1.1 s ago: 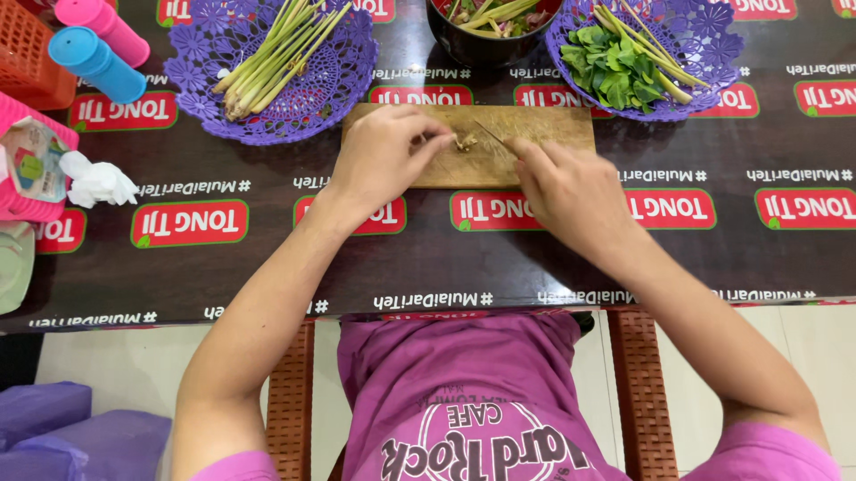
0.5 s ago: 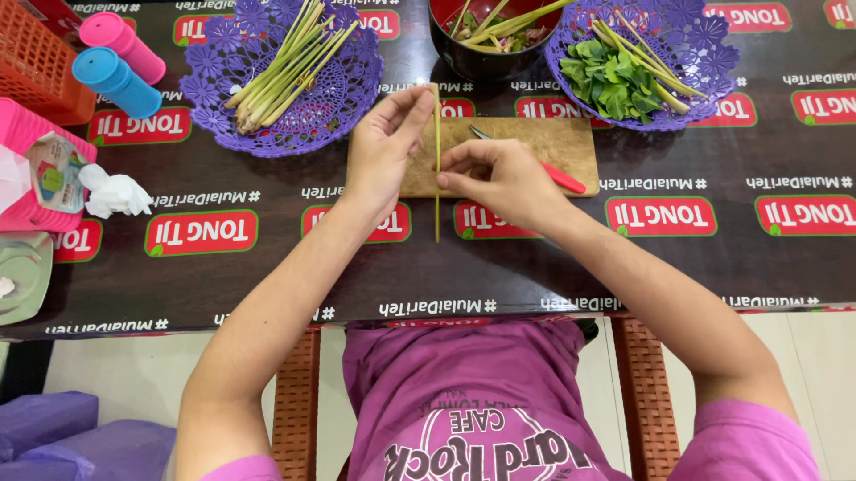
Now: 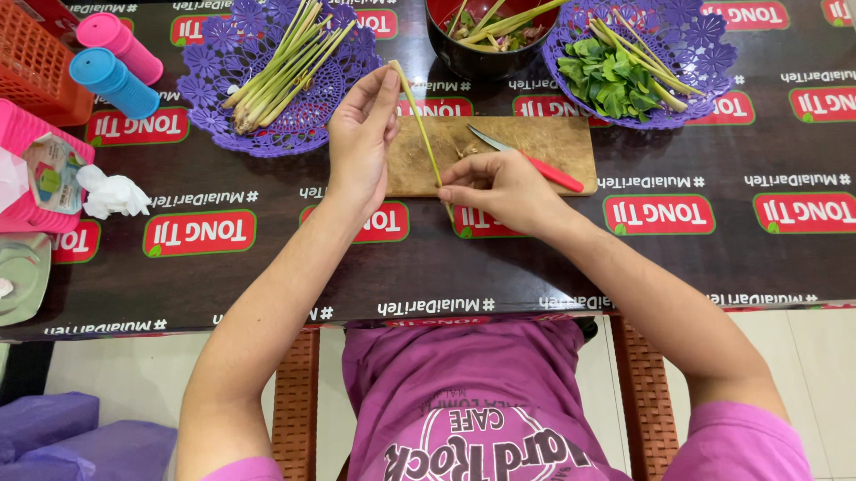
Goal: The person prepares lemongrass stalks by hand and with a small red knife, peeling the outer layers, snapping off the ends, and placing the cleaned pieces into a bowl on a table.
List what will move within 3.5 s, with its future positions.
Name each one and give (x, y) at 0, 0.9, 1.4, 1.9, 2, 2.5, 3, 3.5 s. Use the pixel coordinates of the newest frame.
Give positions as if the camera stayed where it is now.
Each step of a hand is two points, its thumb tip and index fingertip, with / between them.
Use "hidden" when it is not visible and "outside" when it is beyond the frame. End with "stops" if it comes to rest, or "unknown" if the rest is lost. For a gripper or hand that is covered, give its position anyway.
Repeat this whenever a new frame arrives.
thin lemongrass stalk: (425, 139) (501, 55) outside (676, 25) (664, 36) hidden hidden hidden
left hand: (393, 82)/(396, 73) (450, 149)/(456, 137) (450, 144)/(447, 145) (451, 137)/(445, 138) (450, 133)/(444, 132) (441, 128)/(442, 125) (437, 140)/(436, 135) (416, 169)/(420, 141)
right hand: (440, 195)/(440, 186) (523, 129)/(526, 131) (664, 37)/(665, 27) (713, 60)/(708, 58) (703, 67)/(697, 64) (654, 19)/(645, 49) (479, 157)/(472, 132) (428, 163)/(423, 150)

